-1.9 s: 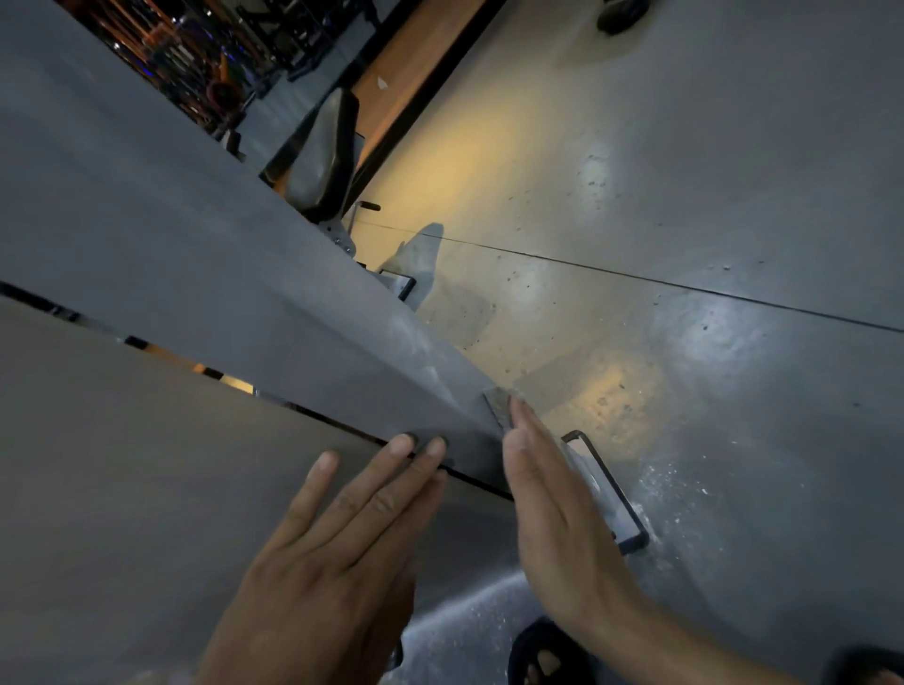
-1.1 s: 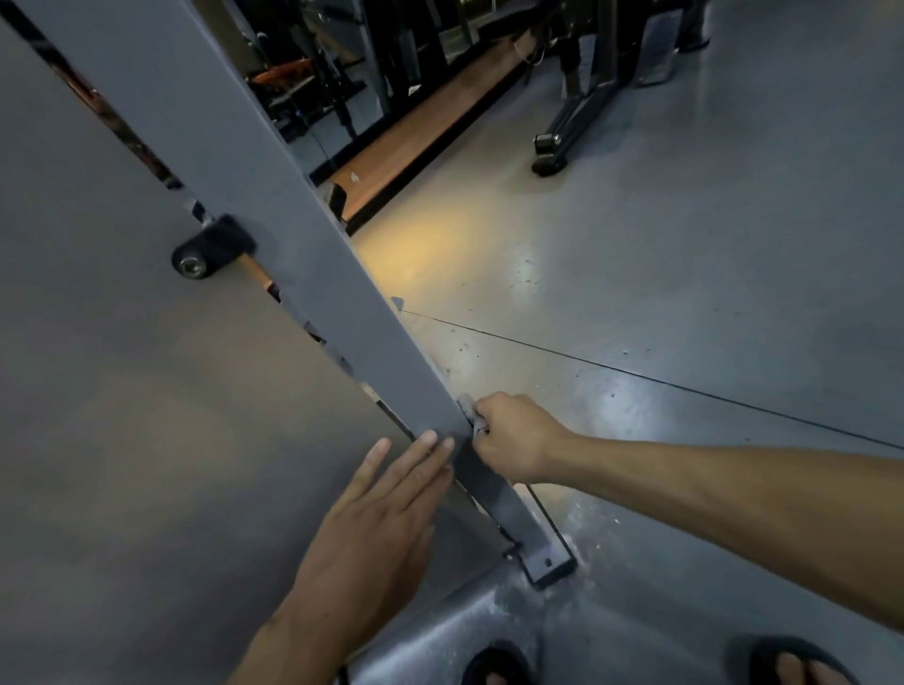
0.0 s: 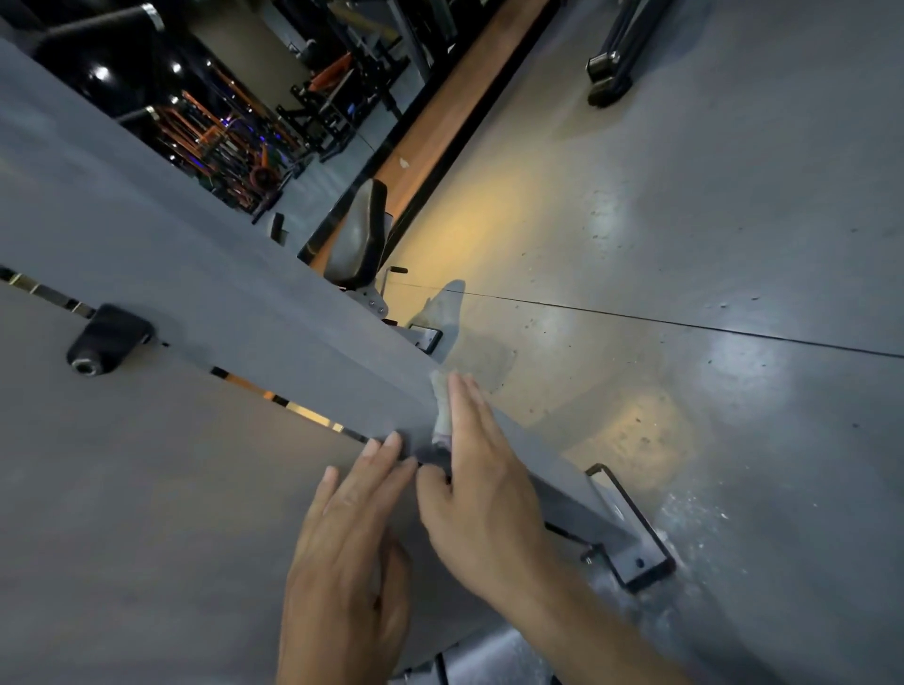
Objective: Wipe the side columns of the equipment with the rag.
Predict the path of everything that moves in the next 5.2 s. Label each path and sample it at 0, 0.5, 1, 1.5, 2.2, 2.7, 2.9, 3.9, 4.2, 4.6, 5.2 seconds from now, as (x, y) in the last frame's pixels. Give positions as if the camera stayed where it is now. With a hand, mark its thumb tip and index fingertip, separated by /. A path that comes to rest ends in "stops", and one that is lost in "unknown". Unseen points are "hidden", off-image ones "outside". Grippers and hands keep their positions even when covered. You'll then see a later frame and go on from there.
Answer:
folded grey rag: (441, 410) (402, 391) (377, 389) (501, 430) (394, 348) (476, 387) (418, 349) (538, 448) (488, 444) (516, 461) (471, 424)
left hand: (378, 538)/(409, 458) (363, 528)/(386, 450) (378, 526)/(380, 446) (352, 544)/(383, 440) (353, 545)/(394, 443) (357, 551)/(403, 454) (358, 544)/(401, 454) (366, 548)/(410, 459) (364, 548)/(406, 456) (361, 541)/(406, 454) (326, 533)/(342, 427)
right hand: (435, 455)/(457, 361) (395, 446)/(413, 337) (377, 439)/(386, 324) (494, 438)/(507, 397) (422, 348)/(404, 313) (487, 364)/(473, 372) (447, 351)/(426, 323) (551, 447)/(534, 421) (474, 477)/(500, 410) (489, 480)/(531, 419) (461, 445)/(482, 386)

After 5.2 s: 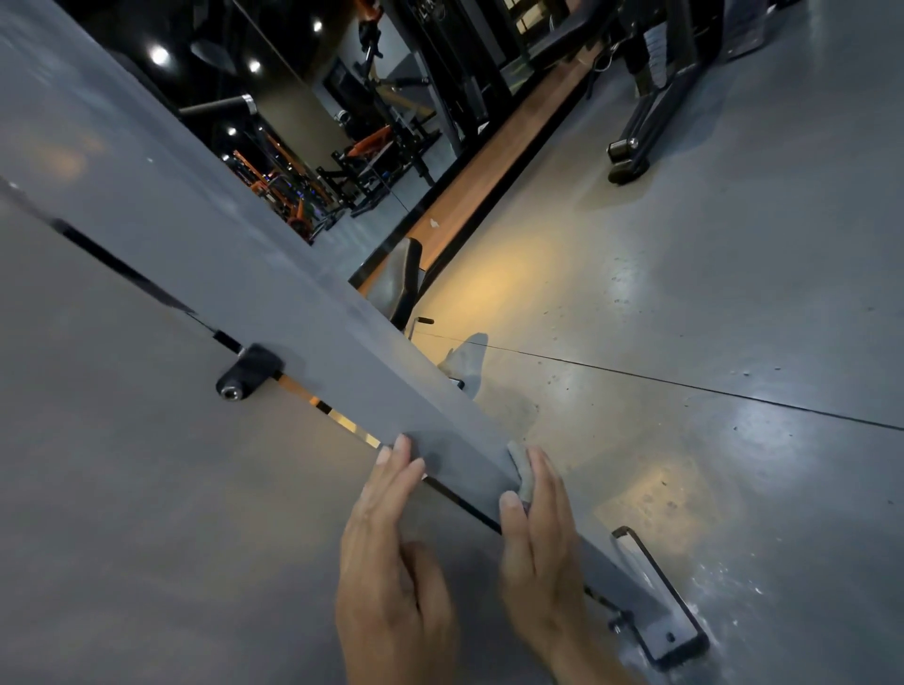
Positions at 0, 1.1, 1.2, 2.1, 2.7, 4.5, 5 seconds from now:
folded grey rag: (520, 472) (480, 431) (471, 425) (263, 282) (319, 340) (381, 342) (393, 339)
left hand: (392, 564)/(416, 464) (394, 568)/(400, 448) (391, 573)/(395, 453) (383, 577)/(345, 456) (154, 423)/(121, 311) (246, 454)/(234, 357) unknown
right hand: (513, 490)/(528, 436) (471, 450)/(481, 402) (466, 441)/(472, 398) (258, 303)/(230, 265) (317, 344)/(280, 318) (374, 341)/(347, 351) unknown

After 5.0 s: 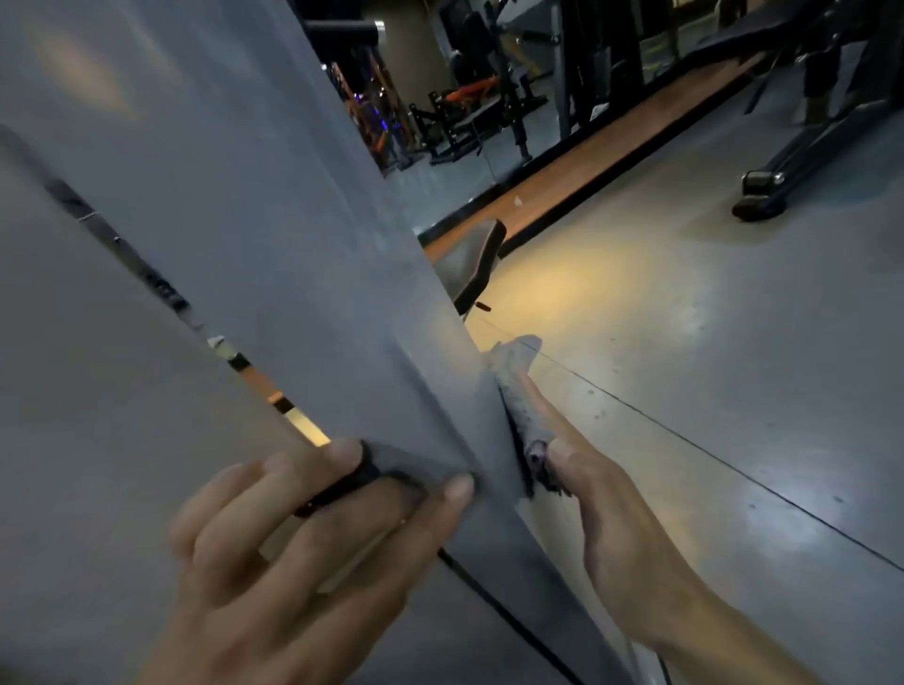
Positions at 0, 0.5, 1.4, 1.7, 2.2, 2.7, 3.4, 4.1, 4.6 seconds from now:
folded grey rag: (516, 446) (517, 424) (398, 224) (486, 373) (467, 318) (551, 459) (462, 338) (369, 155) (275, 40)

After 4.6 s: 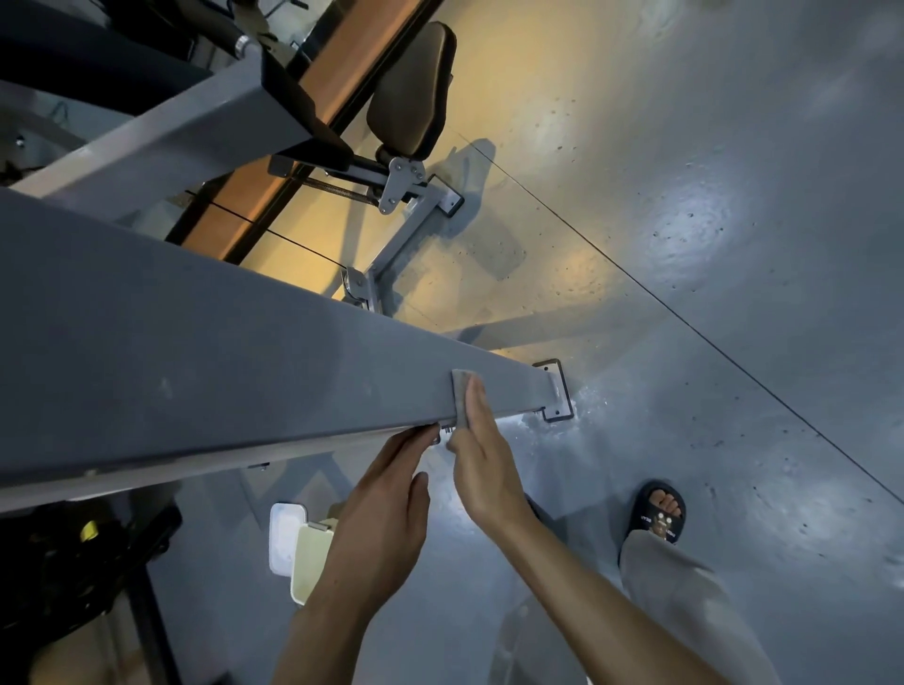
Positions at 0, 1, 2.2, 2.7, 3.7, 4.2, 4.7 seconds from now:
folded grey rag: (460, 398) (354, 398) (426, 436) (420, 442) (325, 467) (280, 457) (193, 466)
left hand: (414, 476)/(433, 425) (366, 527)/(396, 492) (297, 550)/(319, 501) (273, 539)/(297, 493) (187, 548)/(180, 505) (173, 545)/(156, 498) (167, 554)/(161, 498)
right hand: (460, 423)/(475, 373) (352, 457)/(370, 354) (463, 414)/(427, 406) (453, 413)/(416, 408) (371, 439)/(310, 422) (304, 430)/(283, 427) (185, 459)/(199, 430)

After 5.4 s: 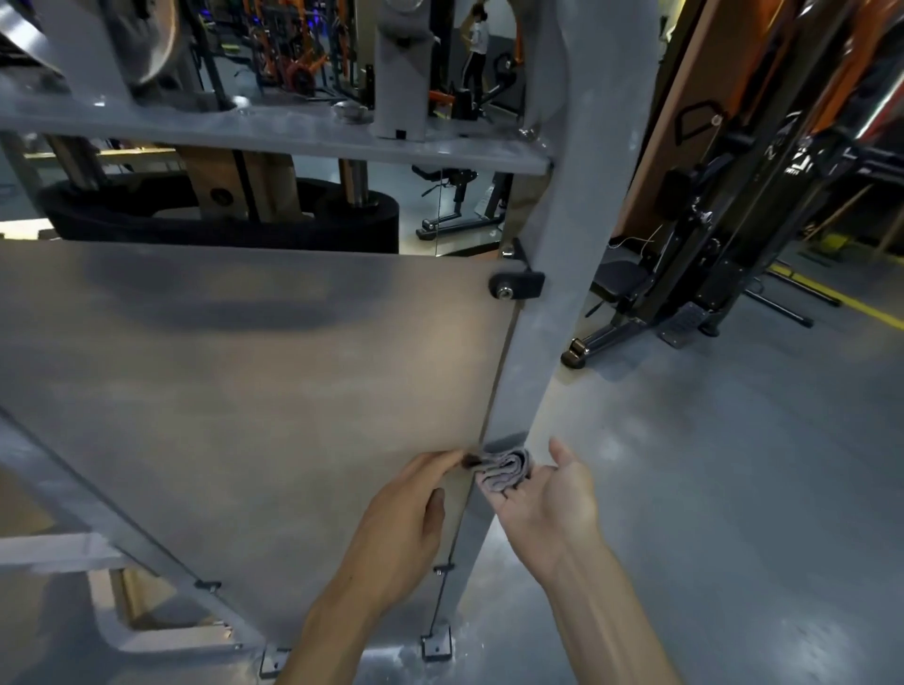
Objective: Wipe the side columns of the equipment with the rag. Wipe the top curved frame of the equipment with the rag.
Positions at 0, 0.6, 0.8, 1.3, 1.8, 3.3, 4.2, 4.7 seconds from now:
folded grey rag: (503, 469) (509, 438) (512, 432) (537, 393) (546, 370) (555, 363) (568, 303) (584, 238)
left hand: (431, 488)/(467, 446) (487, 460)/(485, 420) (508, 457)/(494, 418) (509, 399)/(491, 400) (516, 367)/(501, 370) (500, 357)/(505, 346) (518, 305)/(501, 321) (526, 288)/(496, 309)
right hand: (547, 438)/(499, 437) (513, 445)/(523, 448) (502, 439)/(543, 436) (523, 402)/(551, 395) (524, 380)/(566, 384) (544, 365)/(579, 355) (558, 303)/(604, 288) (566, 229)/(636, 215)

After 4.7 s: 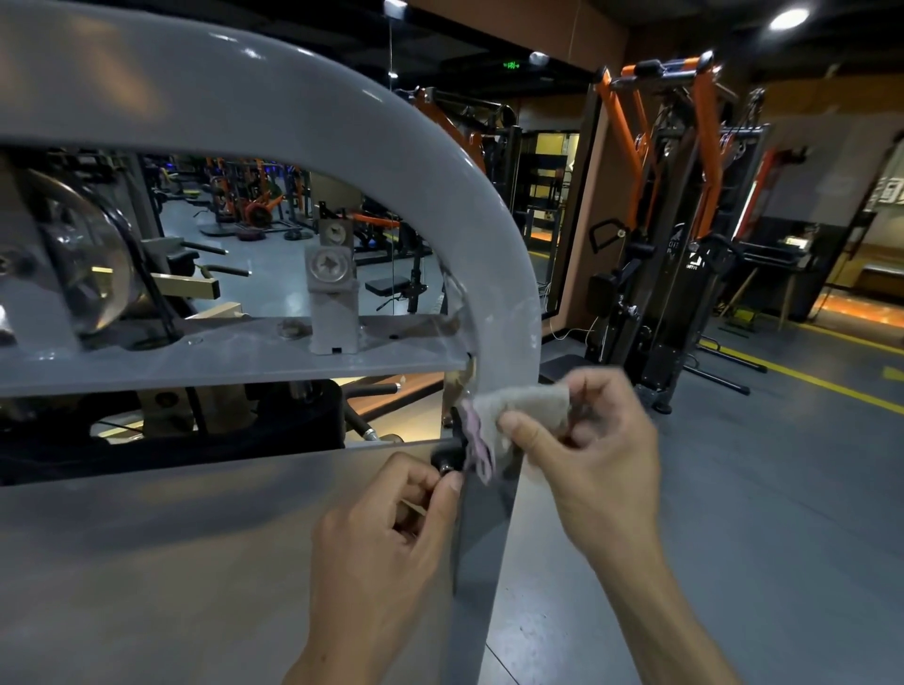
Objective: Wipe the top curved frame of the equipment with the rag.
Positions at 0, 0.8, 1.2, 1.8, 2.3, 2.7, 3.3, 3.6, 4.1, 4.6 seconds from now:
folded grey rag: (510, 421) (516, 441) (513, 462) (530, 529) (539, 601) (522, 612) (493, 578) (499, 611) (502, 579) (506, 545)
left hand: (464, 474)/(441, 492) (460, 483)/(436, 498) (464, 491)/(440, 504) (492, 531)/(483, 540) (494, 542)/(486, 559) (487, 540)/(472, 565) (480, 540)/(476, 556) (483, 537)/(478, 554) stops
right hand: (493, 415)/(550, 397) (511, 445)/(557, 414) (507, 466)/(547, 444) (527, 528)/(552, 533) (540, 594)/(553, 618) (519, 617)/(514, 593) (498, 603)/(496, 560) (489, 641)/(507, 588) (478, 623)/(509, 555) (486, 601)/(518, 524)

